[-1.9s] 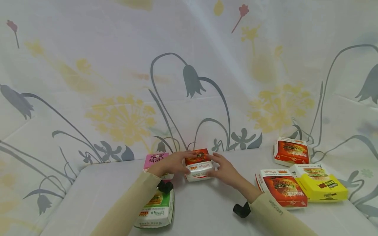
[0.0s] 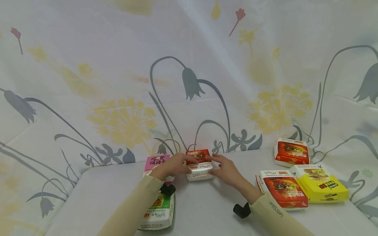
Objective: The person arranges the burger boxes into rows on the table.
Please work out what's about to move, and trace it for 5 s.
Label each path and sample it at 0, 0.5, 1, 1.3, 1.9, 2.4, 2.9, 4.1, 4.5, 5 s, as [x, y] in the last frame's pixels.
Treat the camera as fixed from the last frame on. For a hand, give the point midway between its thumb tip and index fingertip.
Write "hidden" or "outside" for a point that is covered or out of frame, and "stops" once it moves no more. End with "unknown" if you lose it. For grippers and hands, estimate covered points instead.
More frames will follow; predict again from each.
red and white burger box: [283, 190] [283, 190] [283, 190] [283, 190] [282, 190] [273, 192] [264, 195] [220, 202] [211, 203] [209, 203]
right hand: [209, 163] [227, 159] [265, 158] [276, 161] [277, 169] [270, 174] [262, 178] [220, 185] [211, 185] [210, 185]

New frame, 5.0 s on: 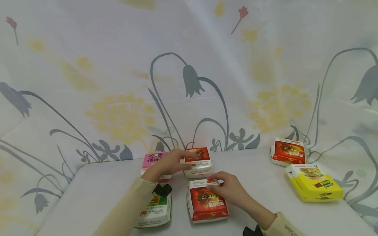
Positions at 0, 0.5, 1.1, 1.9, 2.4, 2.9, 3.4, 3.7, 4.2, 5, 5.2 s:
left hand: [197, 163] [197, 186] [201, 203] [197, 196] [203, 196] [203, 195] [199, 186] [197, 189] [201, 192] [203, 189] [204, 187]
right hand: [208, 183] [208, 182] [207, 183] [215, 187] [214, 183] [209, 185] [212, 187] [215, 189] [218, 191] [214, 189] [212, 189]

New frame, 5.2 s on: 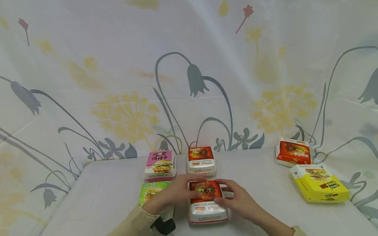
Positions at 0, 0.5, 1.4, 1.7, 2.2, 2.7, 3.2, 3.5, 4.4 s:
red and white burger box: [294, 152] [294, 152] [294, 152] [294, 152] [293, 152] [291, 153] [281, 156] [272, 158] [247, 162]
left hand: [208, 186] [213, 191] stops
right hand: [216, 188] [215, 188] [281, 139] [294, 137] [301, 143] [299, 146] [288, 149] [278, 151] [252, 153]

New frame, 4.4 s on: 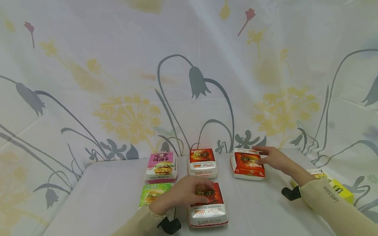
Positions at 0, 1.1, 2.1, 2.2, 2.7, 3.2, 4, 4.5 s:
left hand: [214, 193] [236, 160] [238, 158] stops
right hand: [254, 155] [250, 153] [252, 162] [252, 163] [254, 159] [246, 153] [250, 157] [249, 160]

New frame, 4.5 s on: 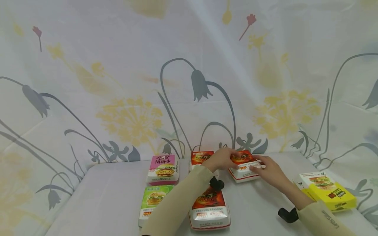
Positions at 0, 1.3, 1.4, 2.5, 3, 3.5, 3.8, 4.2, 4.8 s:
yellow and white burger box: [327, 192] [327, 192] [327, 192] hidden hidden [299, 193] [284, 196] [271, 196] [264, 196]
right hand: [251, 162] [261, 162] [271, 162] unknown

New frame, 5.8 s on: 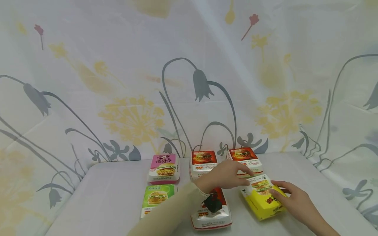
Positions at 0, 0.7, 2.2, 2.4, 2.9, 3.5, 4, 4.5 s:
yellow and white burger box: [263, 197] [264, 197] [266, 204] [265, 203] [266, 203] [267, 204] [264, 198] [265, 199]
left hand: [253, 180] [258, 195] [253, 195] [252, 194] [256, 196] stops

